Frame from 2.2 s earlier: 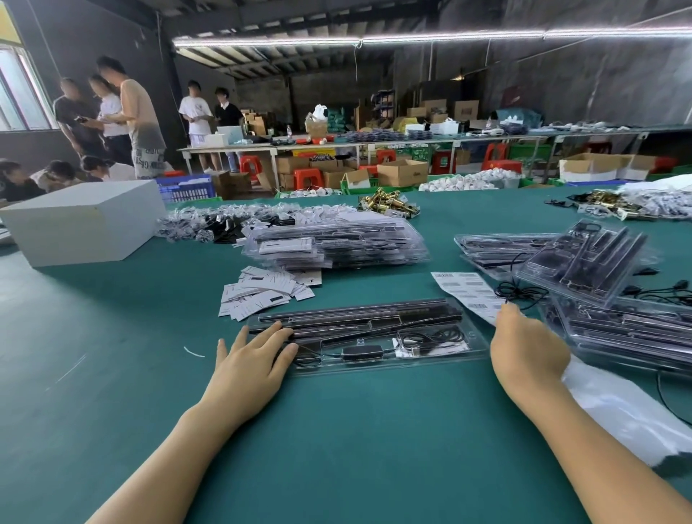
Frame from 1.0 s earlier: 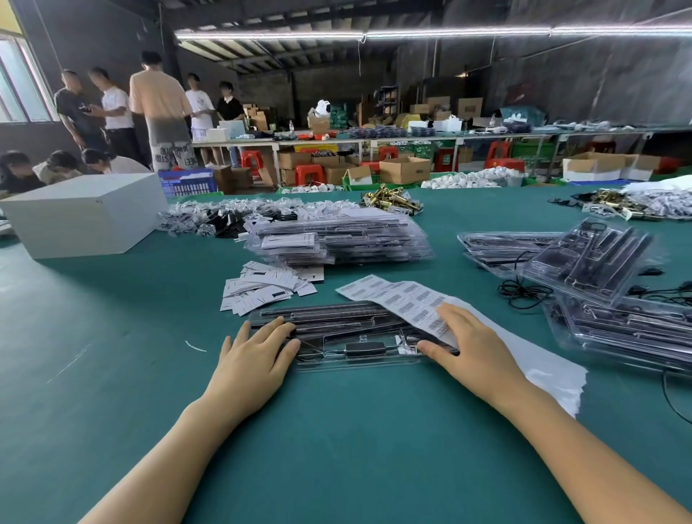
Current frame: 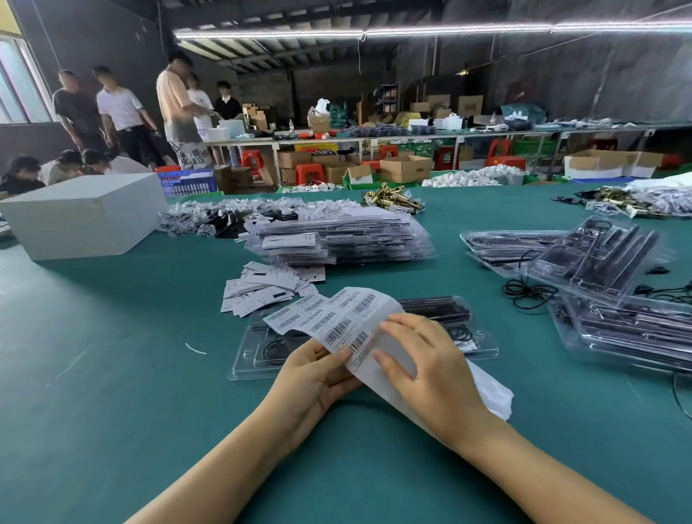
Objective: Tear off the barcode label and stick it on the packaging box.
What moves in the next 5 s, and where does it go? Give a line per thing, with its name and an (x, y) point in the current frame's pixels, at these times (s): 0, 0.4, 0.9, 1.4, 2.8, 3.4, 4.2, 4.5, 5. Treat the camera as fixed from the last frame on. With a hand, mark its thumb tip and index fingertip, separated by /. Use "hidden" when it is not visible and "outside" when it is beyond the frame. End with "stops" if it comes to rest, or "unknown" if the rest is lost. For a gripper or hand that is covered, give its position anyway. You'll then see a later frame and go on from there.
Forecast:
white barcode label sheet: (384, 346) (388, 360) (384, 383) (384, 387) (495, 362) (566, 360) (561, 356) stops
small barcode label: (363, 348) (364, 358) (360, 366) (356, 370) (431, 256) (523, 272) (423, 316) (439, 312) (460, 308)
clear blister box with white card: (362, 337) (362, 337) (362, 337) (362, 337) (362, 337) (362, 337) (362, 337) (362, 337) (382, 339)
left hand: (351, 350)/(360, 337) (370, 362)/(373, 340) (355, 340)/(378, 345) (350, 340)/(372, 343) (349, 336)/(375, 358) (348, 338)/(373, 358) (322, 322)/(336, 340) (231, 329)/(237, 321) (243, 335)/(261, 331)
right hand: (379, 351)/(386, 326) (373, 357)/(383, 327) (377, 357)/(381, 343) (376, 355)/(379, 356) (454, 344)/(440, 280) (486, 314)/(523, 281) (444, 321)/(451, 317) (454, 311)/(455, 313) (479, 308)/(478, 308)

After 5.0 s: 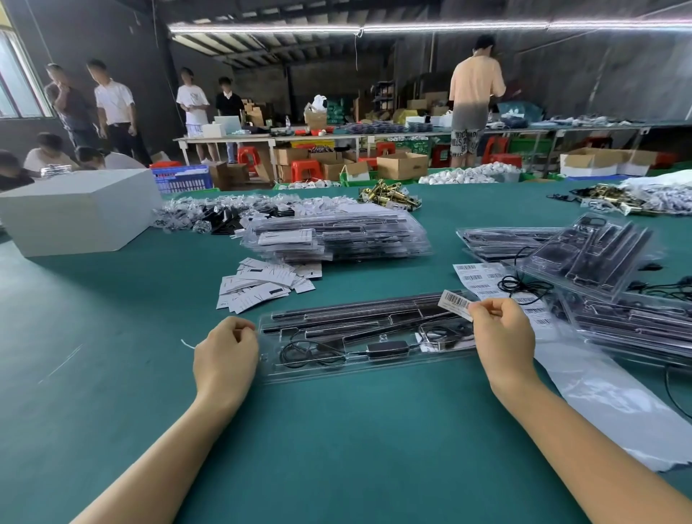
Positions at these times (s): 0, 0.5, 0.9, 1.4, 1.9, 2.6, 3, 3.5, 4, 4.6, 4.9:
small barcode label: (456, 304) (411, 299) (317, 320) (305, 338) (312, 331) (313, 344) (316, 347) (316, 348) (317, 350) (315, 350) (311, 351)
left hand: (239, 331)/(257, 327) (246, 327)/(260, 326) (252, 324)/(261, 329) (282, 316)/(286, 325) (292, 322)/(294, 328) (291, 327)/(290, 336) (293, 330)/(288, 341) (294, 331)/(289, 340) (296, 333)/(288, 343) (288, 332)/(281, 342) (293, 330)/(281, 340)
right hand: (475, 304)/(474, 304) (423, 296)/(422, 302) (323, 315)/(332, 313) (308, 324)/(316, 332) (315, 319)/(323, 325) (318, 333)/(327, 344) (319, 337)/(327, 348) (319, 337)/(327, 347) (319, 338)/(329, 344) (330, 332)/(332, 333) (304, 332)/(329, 325)

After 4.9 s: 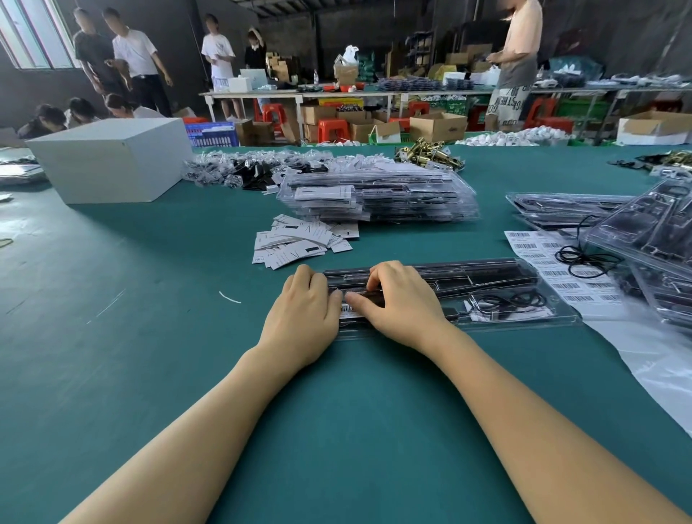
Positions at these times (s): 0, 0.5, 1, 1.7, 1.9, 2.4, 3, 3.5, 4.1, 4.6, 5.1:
small barcode label: (350, 311) (355, 312) (353, 310) (352, 284) (348, 251) hidden hidden hidden hidden hidden hidden
clear blister box with white card: (435, 299) (435, 299) (426, 300) (421, 283) (404, 255) (626, 71) (418, 250) (374, 192) (367, 174) (375, 170) (375, 170)
left hand: (334, 288)/(321, 299) (325, 289)/(315, 288) (289, 283)/(285, 268) (297, 258)/(297, 239) (275, 231)/(289, 221) (319, 257)/(345, 260) (329, 269)/(338, 262) (270, 214)/(278, 213) (278, 175)/(284, 191) (363, 238)/(351, 219) (415, 298)/(409, 285)
right hand: (346, 291)/(371, 287) (371, 285)/(371, 276) (429, 263)/(425, 251) (358, 330)/(358, 250) (391, 275)/(381, 230) (587, 106)/(564, 113) (466, 240)/(434, 250) (494, 259)/(458, 250) (479, 253)/(460, 245) (477, 253)/(460, 245) (445, 264)/(444, 262)

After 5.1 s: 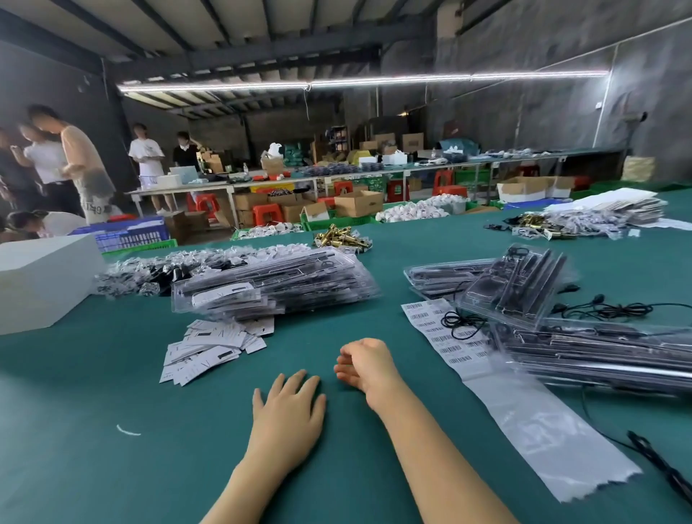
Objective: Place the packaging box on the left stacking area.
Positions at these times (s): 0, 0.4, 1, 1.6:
clear blister box with black rods: (512, 285) (516, 282) (511, 290) (411, 314)
left hand: (321, 390)/(319, 375) (322, 390)/(319, 376) (321, 389)/(320, 378) (309, 376)/(311, 374)
right hand: (345, 351)/(342, 350) (449, 311)/(483, 283) (482, 331)/(474, 300) (349, 339)/(362, 339)

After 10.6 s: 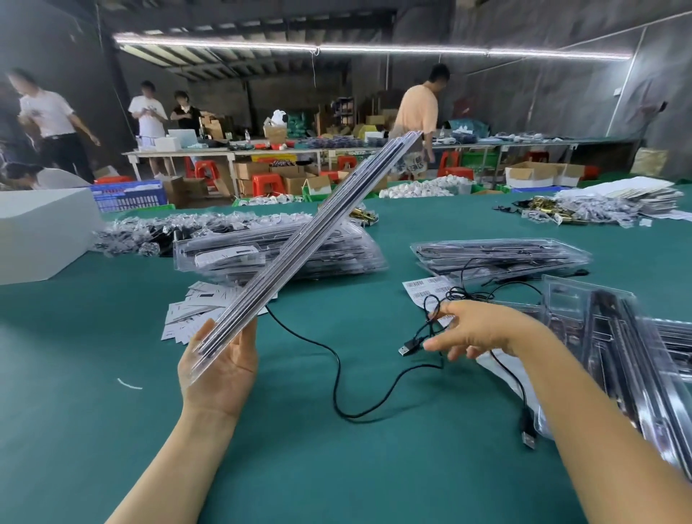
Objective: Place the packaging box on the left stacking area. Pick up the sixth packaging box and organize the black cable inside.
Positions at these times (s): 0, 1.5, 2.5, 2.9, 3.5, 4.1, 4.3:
clear blister box with black rods: (303, 251) (352, 330) stops
black cable: (351, 414) (301, 315) (316, 327) (331, 314) (333, 323) (326, 305) (326, 300)
left hand: (239, 327)/(271, 321) (264, 301)/(270, 320) (324, 293)/(333, 302) (335, 297)/(349, 309) (339, 326)/(359, 326) (323, 309)/(328, 323) (330, 302)/(331, 319)
right hand: (420, 344)/(429, 323) (348, 274)/(347, 279) (328, 287)/(342, 257) (349, 288)/(340, 291) (348, 296)/(335, 288) (374, 286)/(367, 297) (373, 265)/(368, 283)

